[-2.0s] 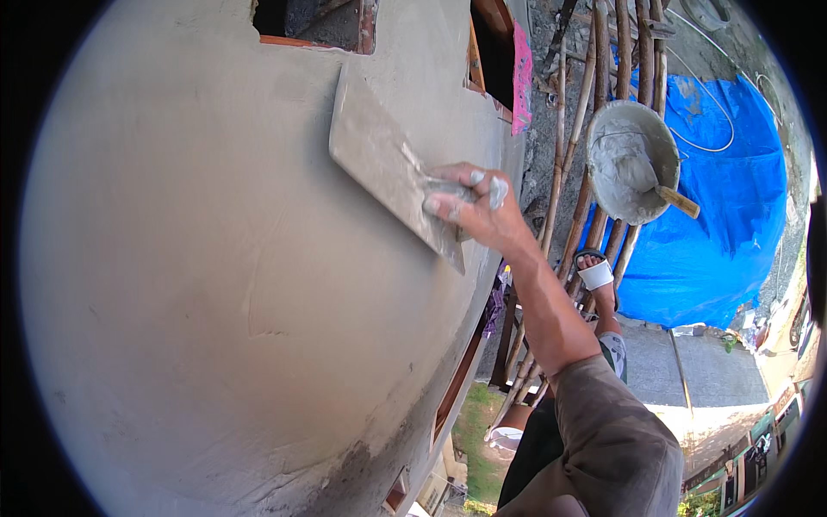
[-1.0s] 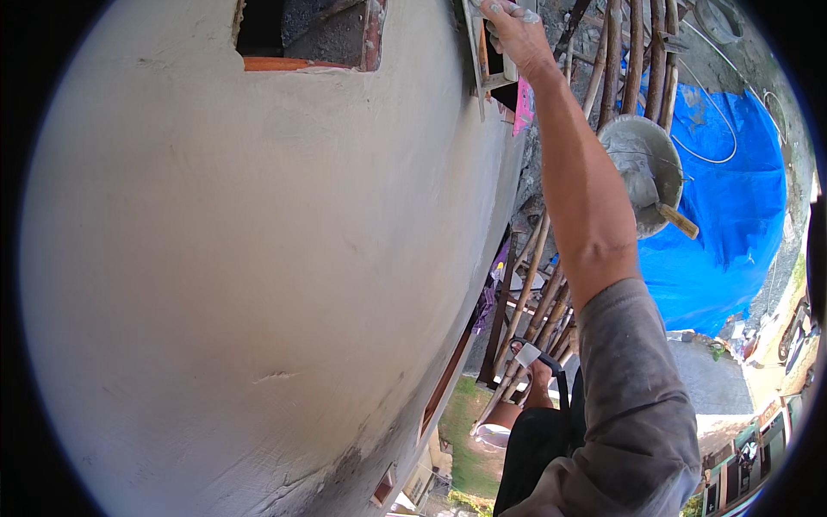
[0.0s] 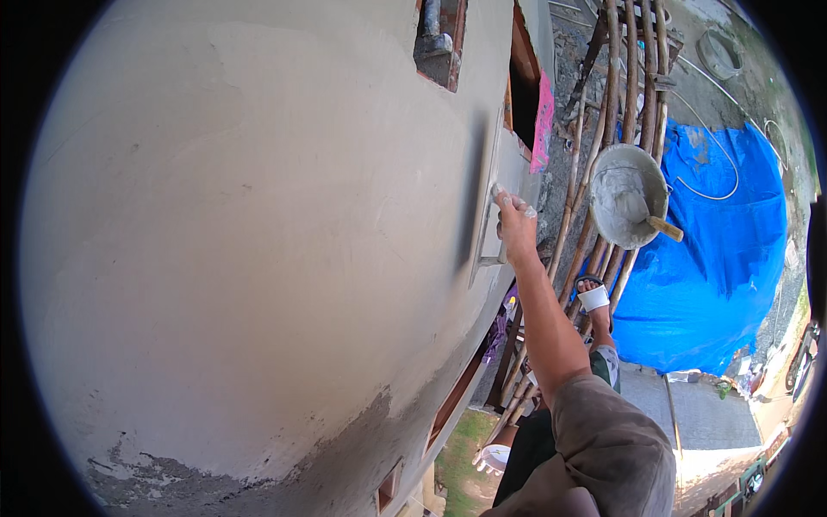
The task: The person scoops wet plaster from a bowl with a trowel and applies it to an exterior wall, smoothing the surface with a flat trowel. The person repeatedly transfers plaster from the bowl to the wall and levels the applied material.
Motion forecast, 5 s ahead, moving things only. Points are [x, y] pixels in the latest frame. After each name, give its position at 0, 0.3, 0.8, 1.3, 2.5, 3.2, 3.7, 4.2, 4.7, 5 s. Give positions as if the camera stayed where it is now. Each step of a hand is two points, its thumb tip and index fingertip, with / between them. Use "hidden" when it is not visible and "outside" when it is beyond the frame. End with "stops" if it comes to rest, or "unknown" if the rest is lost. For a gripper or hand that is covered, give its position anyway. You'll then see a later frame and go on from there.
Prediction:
long flat rectangular plastering trowel: [486, 196] [392, 196] [475, 251] [454, 416] [661, 363] [685, 273] [650, 234] [578, 180] [546, 171] [546, 164]
short plaster-stained hand float: hidden hidden hidden hidden hidden hidden [552, 341] [450, 448] [378, 493] [378, 485]
right hand: [494, 194]/[490, 198] [411, 231]/[415, 218] [488, 241]/[485, 256] [455, 426]/[460, 383] [704, 383]/[693, 362] [687, 286]/[683, 277] [643, 244]/[649, 231] [539, 200]/[539, 183] [531, 194]/[532, 173] [542, 186]/[545, 163]

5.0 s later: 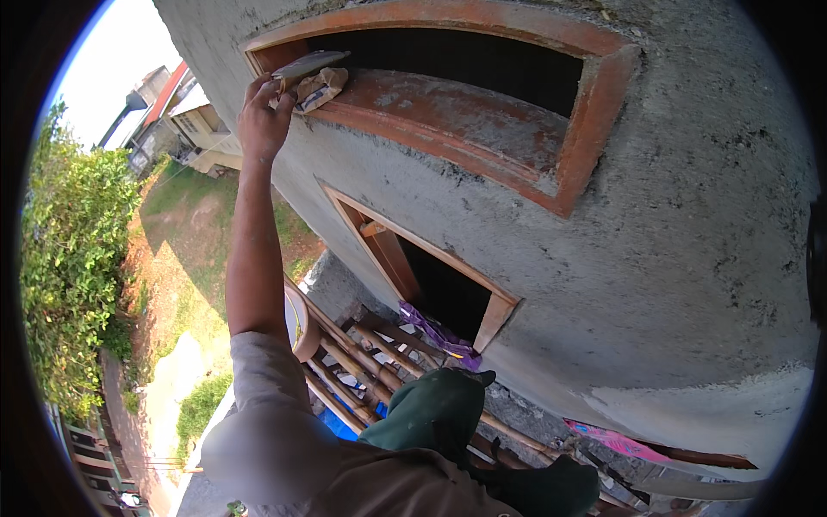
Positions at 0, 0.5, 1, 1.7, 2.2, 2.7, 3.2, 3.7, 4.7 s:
long flat rectangular plastering trowel: [704, 487] [693, 506] [689, 462] [608, 483] [654, 500] [619, 516] outside [646, 504] [596, 483]
short plaster-stained hand float: [313, 78] [360, 74] stops
left hand: [281, 91]/[272, 82] [277, 140]/[287, 126] [640, 457]/[642, 460] [617, 445]/[609, 448] [639, 490]/[630, 495] [605, 493]/[598, 499] [630, 474]/[622, 484] [632, 480]/[624, 488] [640, 435]/[635, 442]
right hand: [692, 483]/[695, 483] outside/[685, 513] [683, 487]/[682, 468] outside outside outside outside outside outside

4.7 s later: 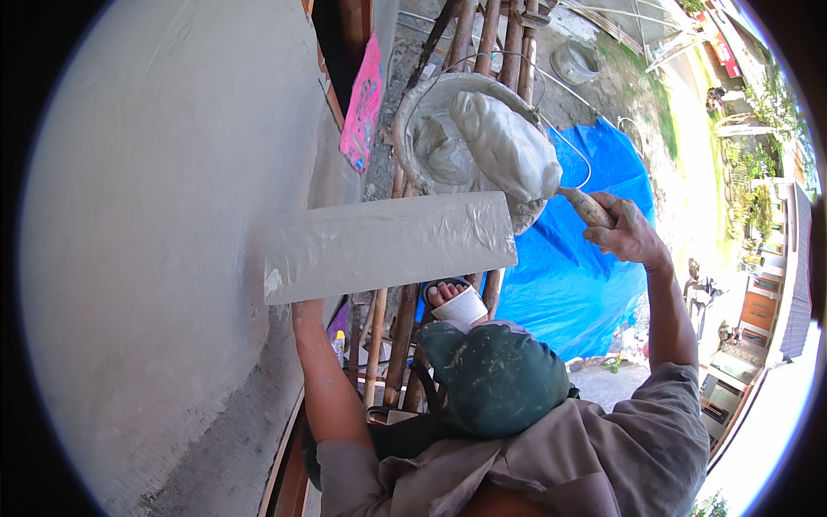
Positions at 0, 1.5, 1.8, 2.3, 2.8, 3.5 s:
long flat rectangular plastering trowel: [388, 246] [380, 282] [356, 297] [300, 314] hidden outside
small scooping trowel with wooden handle: [545, 181] [503, 204] [503, 204] [503, 204] [503, 204] hidden
left hand: [287, 222]/[306, 207] [323, 313]/[333, 303] [325, 329]/[333, 322] [303, 353]/[310, 346] unknown
right hand: [589, 237]/[582, 206] [420, 321]/[417, 297] [363, 327]/[345, 316] [313, 333]/[304, 324] unknown

